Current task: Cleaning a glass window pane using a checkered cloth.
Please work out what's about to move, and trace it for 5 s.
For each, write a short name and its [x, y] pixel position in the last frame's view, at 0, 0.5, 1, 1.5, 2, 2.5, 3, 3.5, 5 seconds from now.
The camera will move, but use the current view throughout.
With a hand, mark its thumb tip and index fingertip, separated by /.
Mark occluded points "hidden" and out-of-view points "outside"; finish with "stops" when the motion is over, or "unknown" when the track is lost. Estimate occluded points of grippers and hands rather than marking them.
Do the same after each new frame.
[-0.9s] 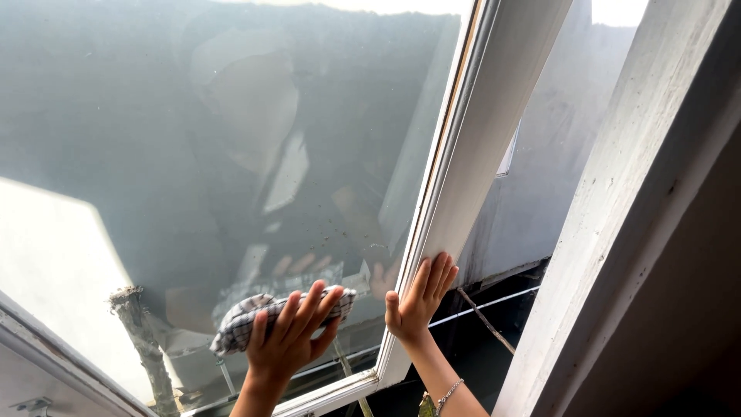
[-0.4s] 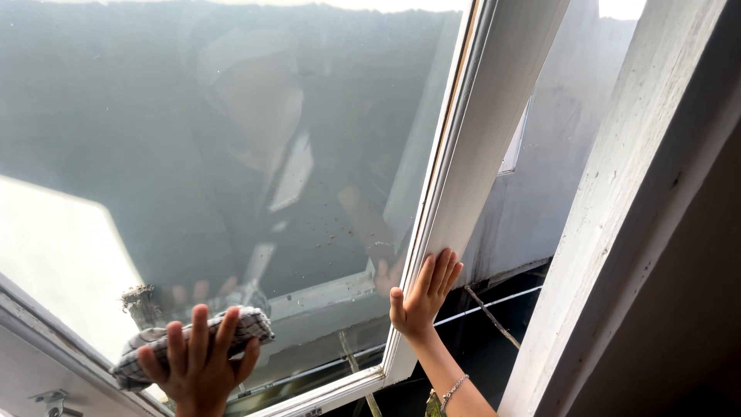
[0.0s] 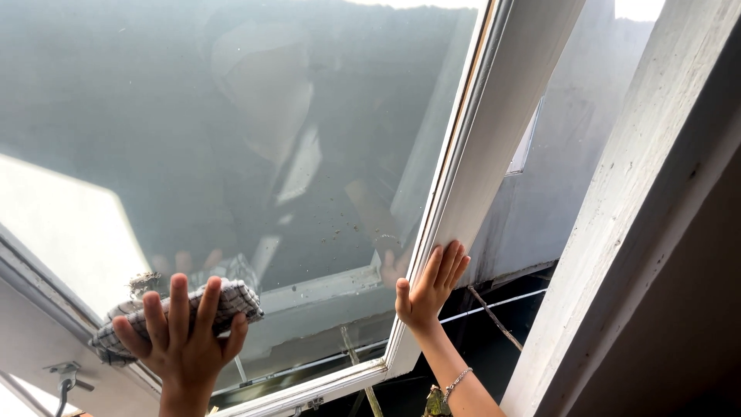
checkered cloth: [176, 319] [149, 254] [290, 172] [372, 214] [357, 273] [318, 309] [258, 325] [257, 322] [211, 241]
left hand: [241, 314]/[212, 276] [231, 248]/[186, 194] [373, 171]/[363, 111] [430, 227]/[446, 182] [406, 285]/[420, 250] [364, 311]/[370, 284] [309, 318]/[299, 288] [310, 318]/[300, 287] [285, 235]/[248, 187]

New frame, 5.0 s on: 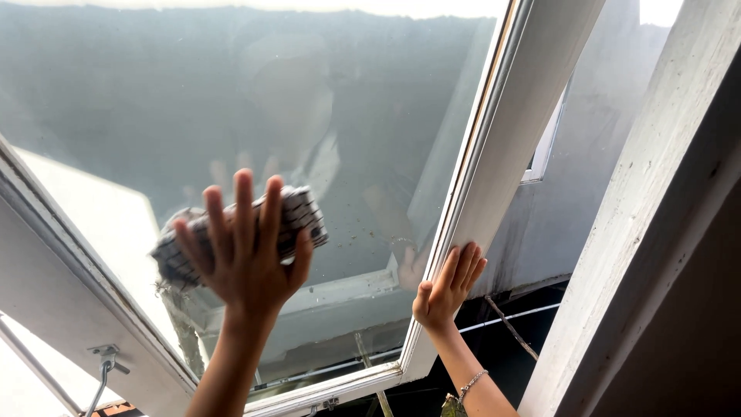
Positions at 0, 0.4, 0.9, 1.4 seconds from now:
checkered cloth: [239, 235] [370, 202] [386, 255] [274, 323]
left hand: [307, 232]/[274, 184] [431, 203]/[438, 154] [433, 271]/[449, 233] [327, 325]/[321, 295]

